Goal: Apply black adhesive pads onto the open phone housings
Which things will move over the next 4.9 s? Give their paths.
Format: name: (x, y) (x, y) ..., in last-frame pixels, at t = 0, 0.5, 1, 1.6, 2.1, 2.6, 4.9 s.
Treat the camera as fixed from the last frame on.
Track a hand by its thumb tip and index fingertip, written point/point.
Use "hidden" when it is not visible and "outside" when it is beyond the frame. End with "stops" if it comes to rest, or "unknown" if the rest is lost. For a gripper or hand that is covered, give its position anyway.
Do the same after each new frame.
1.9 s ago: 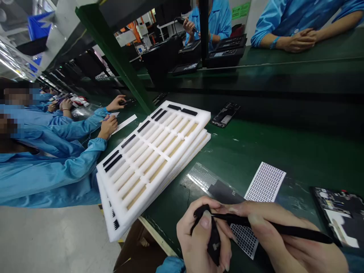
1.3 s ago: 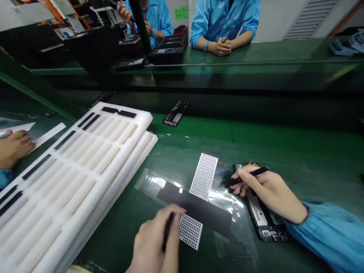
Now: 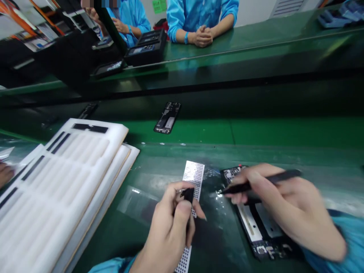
black tweezers: (262, 182) (289, 263) outside hidden (193, 240) (187, 257) (198, 268)
small black plastic cover: (187, 199) outside outside outside outside hidden hidden
left hand: (185, 194)/(191, 187) (187, 224)/(223, 233) outside/(227, 240) outside/(212, 250) outside outside/(171, 269) outside
right hand: (243, 174)/(234, 197) (275, 252)/(246, 256) (278, 269)/(252, 266) unknown

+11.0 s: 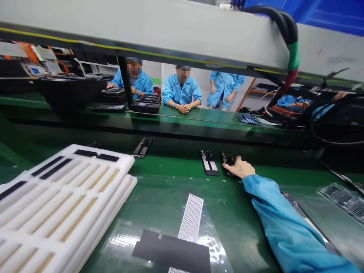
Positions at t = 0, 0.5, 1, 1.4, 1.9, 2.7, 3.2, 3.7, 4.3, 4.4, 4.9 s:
black tweezers: hidden hidden (248, 234) (152, 216) (151, 216) outside outside (204, 180) (217, 207) (219, 199) (217, 195)
open phone housing: (229, 165) (232, 186) (234, 238) stops
right hand: (228, 165)/(233, 162) (225, 187)/(232, 175) (233, 216)/(237, 239) (139, 219)/(149, 222) (142, 214)/(141, 226) outside outside (198, 179)/(193, 186) (209, 202)/(210, 215) (211, 197)/(212, 210) (212, 191)/(217, 209)

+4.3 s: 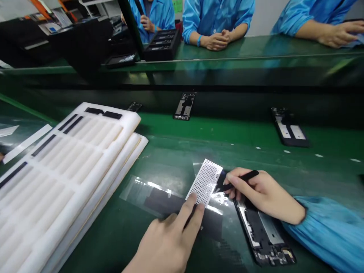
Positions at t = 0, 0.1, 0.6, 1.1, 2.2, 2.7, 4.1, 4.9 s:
black tweezers: (238, 180) (243, 171) (242, 165) (234, 161) (270, 209) (272, 203) (203, 226) (203, 249)
white sheet of black adhesive dots: (197, 201) (198, 199) (189, 198) stops
left hand: (180, 229)/(200, 206) (183, 222)/(205, 199) (175, 199)/(192, 176) (183, 198)/(206, 177) (204, 191)/(227, 207) (223, 214)/(240, 228) outside/(161, 264) outside/(182, 258)
right hand: (226, 174)/(226, 187) (231, 168)/(229, 181) (233, 160)/(237, 181) (227, 157)/(229, 175) (259, 200)/(240, 208) (260, 194)/(242, 203) (193, 225)/(191, 232) (197, 252)/(189, 257)

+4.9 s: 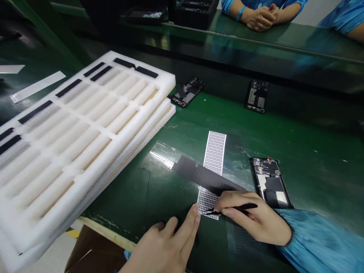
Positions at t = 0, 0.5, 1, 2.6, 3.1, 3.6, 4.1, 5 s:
black tweezers: (232, 209) (238, 222) (237, 221) (301, 159) (299, 164) (298, 189) (337, 171) (362, 184)
open phone housing: (271, 186) (271, 186) (271, 186) (271, 186) (271, 186) (279, 192) (283, 194) (262, 187)
right hand: (225, 210)/(217, 213) (225, 221)/(216, 225) (225, 221)/(215, 225) (291, 153)/(274, 164) (285, 159)/(272, 159) (289, 189)/(287, 183) (311, 179)/(309, 175) (361, 167)/(330, 172)

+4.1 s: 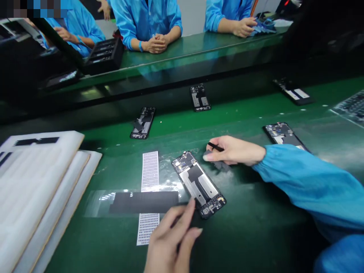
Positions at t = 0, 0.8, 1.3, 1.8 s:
black tweezers: (217, 147) (233, 148) (233, 140) (223, 153)
small black plastic cover: hidden (208, 207) (211, 203) (223, 205)
left hand: (191, 224)/(195, 201) (205, 215)/(221, 196) (188, 204)/(208, 184) (211, 170)/(203, 169)
right hand: (201, 165)/(210, 157) (220, 139)/(218, 148) (225, 146)/(215, 147) (219, 174)/(206, 161)

